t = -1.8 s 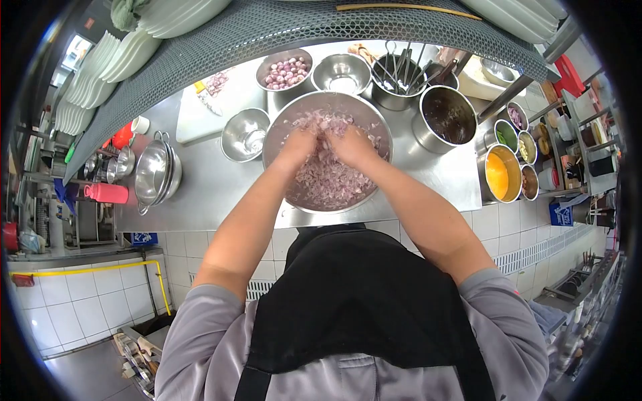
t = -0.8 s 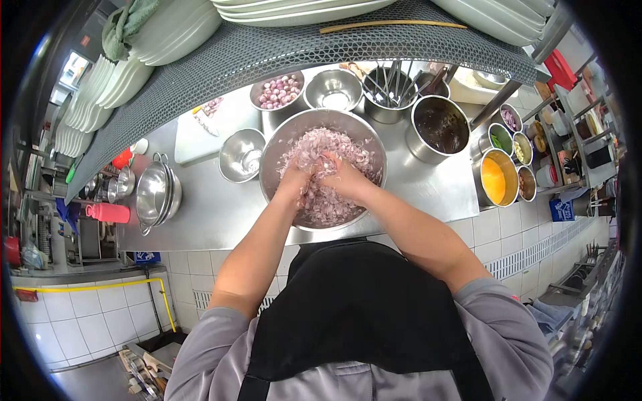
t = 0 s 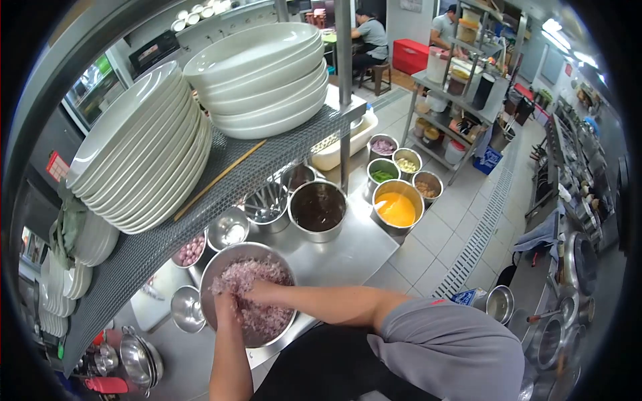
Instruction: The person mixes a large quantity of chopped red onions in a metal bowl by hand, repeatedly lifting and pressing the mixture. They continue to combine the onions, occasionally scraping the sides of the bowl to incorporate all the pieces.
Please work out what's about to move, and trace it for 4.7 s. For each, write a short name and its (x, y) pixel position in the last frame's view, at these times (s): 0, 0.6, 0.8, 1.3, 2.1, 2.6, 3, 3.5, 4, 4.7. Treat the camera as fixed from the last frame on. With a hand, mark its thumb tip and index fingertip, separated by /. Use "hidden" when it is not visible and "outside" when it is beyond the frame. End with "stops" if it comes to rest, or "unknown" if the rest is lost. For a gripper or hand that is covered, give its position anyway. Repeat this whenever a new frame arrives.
left hand: (233, 281)/(230, 275) (239, 300)/(237, 289) (236, 304)/(234, 295) (227, 296)/(226, 301) (239, 292)/(238, 287) (222, 289)/(224, 279) (236, 309)/(227, 294) (238, 287)/(236, 282) (248, 312)/(244, 315) (239, 323)/(233, 317)
right hand: (243, 296)/(243, 292) (257, 296)/(258, 291) (260, 293)/(265, 294) (248, 299)/(245, 288) (249, 303)/(239, 278) (239, 292)/(241, 288) (251, 297)/(241, 280) (247, 290)/(250, 274) (258, 276)/(259, 266) (244, 306)/(239, 309)

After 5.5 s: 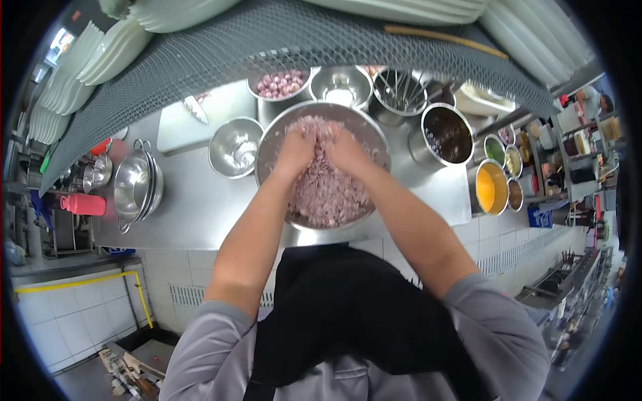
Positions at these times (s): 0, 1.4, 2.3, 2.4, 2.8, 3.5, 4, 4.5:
left hand: (313, 130)/(312, 129) (310, 137)/(310, 131) (307, 181)/(308, 167) (309, 170)/(310, 157) (306, 145)/(304, 145) (302, 155)/(304, 146) (295, 175)/(296, 162) (318, 156)/(318, 140)
right hand: (325, 143)/(327, 126) (332, 153)/(331, 145) (329, 176)/(328, 156) (336, 164)/(336, 151) (334, 149)/(336, 141) (324, 142)/(327, 138) (339, 182)/(337, 162) (334, 151)/(334, 133)

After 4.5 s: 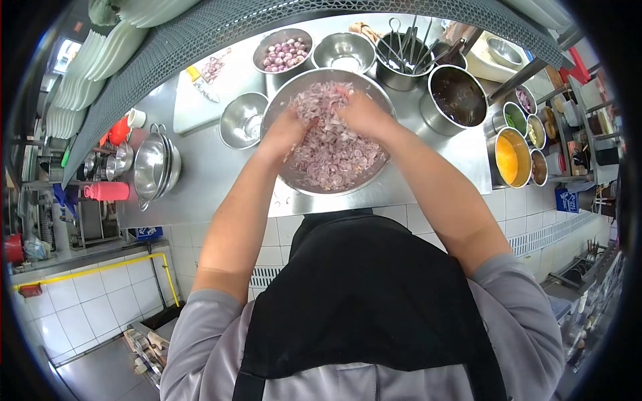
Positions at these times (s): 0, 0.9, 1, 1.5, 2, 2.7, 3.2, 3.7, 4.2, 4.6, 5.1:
left hand: (318, 120)/(318, 104) (332, 141)/(317, 135) (329, 133)/(322, 129) (316, 108)/(321, 96) (324, 109)/(323, 108) (322, 113)/(321, 101) (324, 122)/(319, 108) (323, 161)/(321, 156) (318, 135)/(304, 138) (320, 123)/(320, 113) (303, 94)/(297, 102)
right hand: (333, 114)/(335, 97) (329, 156)/(332, 139) (326, 153)/(332, 131) (331, 114)/(333, 103) (328, 117)/(335, 111) (330, 124)/(333, 110) (346, 126)/(347, 125) (354, 122)/(353, 114) (360, 142)/(352, 125) (329, 135)/(328, 109) (332, 115)/(341, 101)

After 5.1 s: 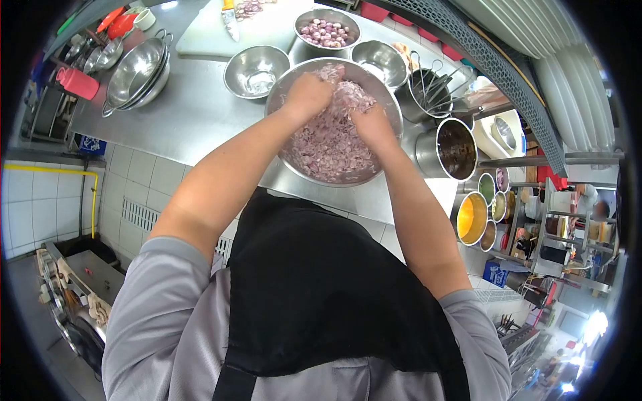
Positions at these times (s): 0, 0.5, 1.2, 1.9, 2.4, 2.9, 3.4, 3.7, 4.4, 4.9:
left hand: (340, 77)/(325, 81) (325, 109)/(331, 97) (332, 101)/(330, 101) (328, 102)/(326, 110) (340, 124)/(326, 125) (328, 117)/(322, 119) (340, 92)/(340, 98) (332, 77)/(333, 80) (337, 122)/(336, 113) (338, 116)/(335, 110)
right hand: (351, 110)/(362, 102) (342, 112)/(354, 113) (350, 110)/(352, 100) (349, 95)/(356, 95) (333, 141)/(341, 135) (341, 117)/(345, 104) (344, 105)/(338, 107) (329, 109)/(326, 96) (347, 123)/(345, 116) (346, 116)/(349, 109)

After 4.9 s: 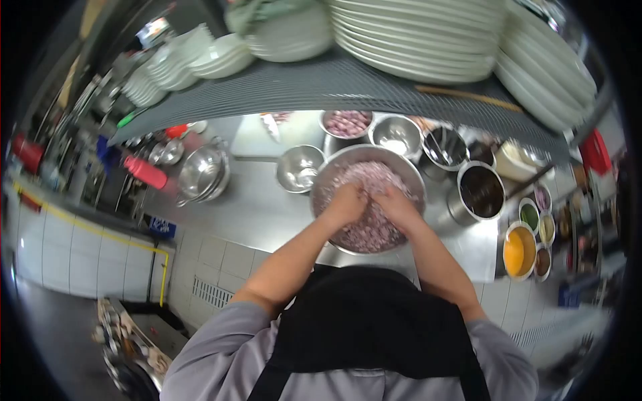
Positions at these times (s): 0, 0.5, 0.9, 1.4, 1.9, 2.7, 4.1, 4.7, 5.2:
left hand: (365, 196)/(363, 191) (355, 203)/(355, 193) (363, 176)/(354, 179) (356, 184)/(359, 175) (347, 193)/(350, 185) (343, 214)/(339, 206) (346, 174)/(343, 175) (348, 168)/(351, 173) (331, 161)/(353, 176)
right hand: (373, 194)/(376, 186) (378, 208)/(378, 203) (372, 193)/(384, 180) (377, 196)/(384, 188) (382, 206)/(381, 188) (329, 189)/(328, 188) (385, 155)/(364, 165) (379, 172)/(375, 171) (392, 161)/(368, 176)

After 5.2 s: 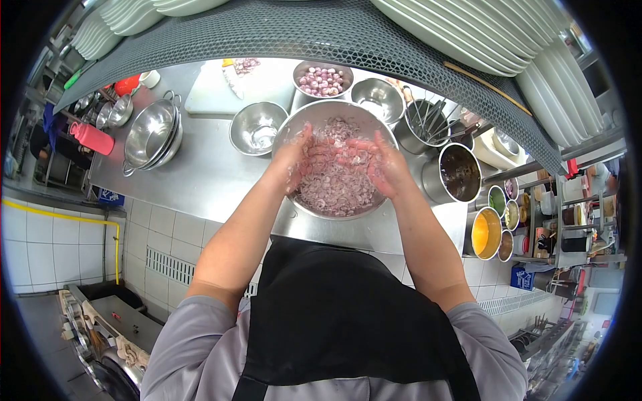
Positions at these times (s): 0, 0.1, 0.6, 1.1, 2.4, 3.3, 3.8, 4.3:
chopped red onions: (336, 172) (335, 172) (337, 172) (335, 171) (335, 169) (326, 174) (327, 161) (328, 169)
left hand: (309, 124)/(331, 143) (304, 123)/(330, 142) (299, 123)/(329, 141) (330, 152)/(328, 152) (333, 128)/(327, 129) (308, 158)/(303, 153) (300, 183)/(299, 174) (310, 159)/(308, 159)
right hand: (380, 131)/(349, 144) (381, 131)/(350, 143) (354, 157)/(355, 158) (338, 161)/(341, 143) (338, 135)/(345, 121) (292, 142)/(294, 137) (341, 193)/(331, 167) (345, 161)/(351, 146)

